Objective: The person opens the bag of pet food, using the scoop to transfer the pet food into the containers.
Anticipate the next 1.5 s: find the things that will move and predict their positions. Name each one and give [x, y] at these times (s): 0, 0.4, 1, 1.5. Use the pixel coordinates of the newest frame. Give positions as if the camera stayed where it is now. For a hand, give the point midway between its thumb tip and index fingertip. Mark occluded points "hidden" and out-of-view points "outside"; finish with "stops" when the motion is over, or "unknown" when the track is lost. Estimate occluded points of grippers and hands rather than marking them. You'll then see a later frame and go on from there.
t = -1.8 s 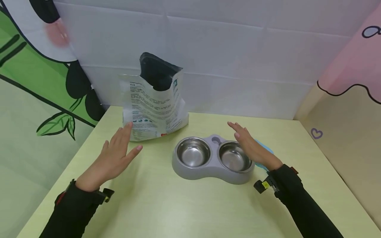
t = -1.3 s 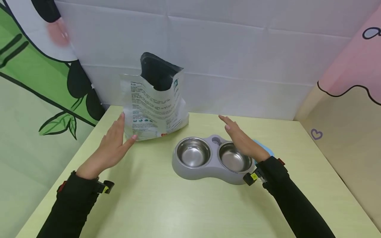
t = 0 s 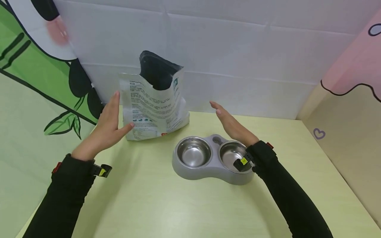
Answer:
left hand: [121, 108] [118, 100] [118, 93] [117, 87]
right hand: [209, 106] [205, 101] [199, 92] [195, 83]

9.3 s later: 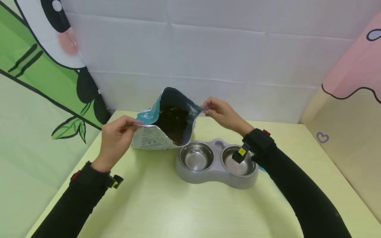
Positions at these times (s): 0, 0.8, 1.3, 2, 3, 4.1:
right hand: [199, 111] [243, 123] [255, 131] [265, 141] [274, 154] [275, 176]

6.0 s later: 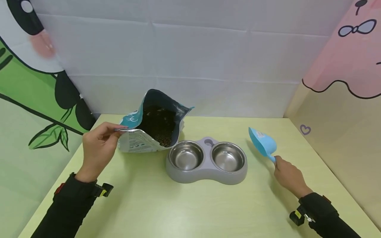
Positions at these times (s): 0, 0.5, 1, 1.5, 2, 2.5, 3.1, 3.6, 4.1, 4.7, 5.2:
light blue plastic scoop: [266, 146] [266, 141] [265, 139] [260, 135] [250, 131] [244, 128] [235, 127] [231, 127] [229, 130] [221, 130] [211, 126]
right hand: [268, 164] [269, 156] [269, 151] [265, 147] [257, 144] [252, 141] [244, 142] [244, 142] [242, 143] [237, 144] [228, 140]

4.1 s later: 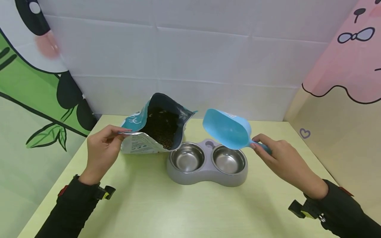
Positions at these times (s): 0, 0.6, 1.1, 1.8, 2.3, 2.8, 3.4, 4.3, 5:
light blue plastic scoop: [232, 132] [225, 132] [216, 128] [204, 126] [200, 126] [193, 124] [188, 120] [181, 116] [168, 121]
right hand: [245, 146] [240, 146] [231, 142] [220, 138] [216, 137] [210, 135] [205, 131] [198, 125] [183, 130]

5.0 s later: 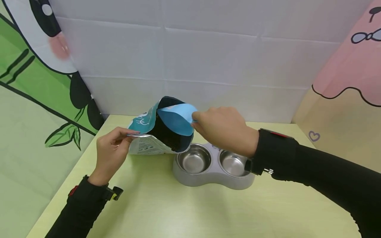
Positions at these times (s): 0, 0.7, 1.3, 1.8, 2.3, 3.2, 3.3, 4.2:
light blue plastic scoop: [182, 119] [178, 121] [177, 120] [171, 120] [171, 136] [173, 131] stops
left hand: [130, 133] [131, 134] [133, 132] [134, 133] [131, 134] [135, 132] [135, 133] [139, 130]
right hand: [196, 128] [189, 129] [186, 125] [182, 126] [172, 130] [173, 124] stops

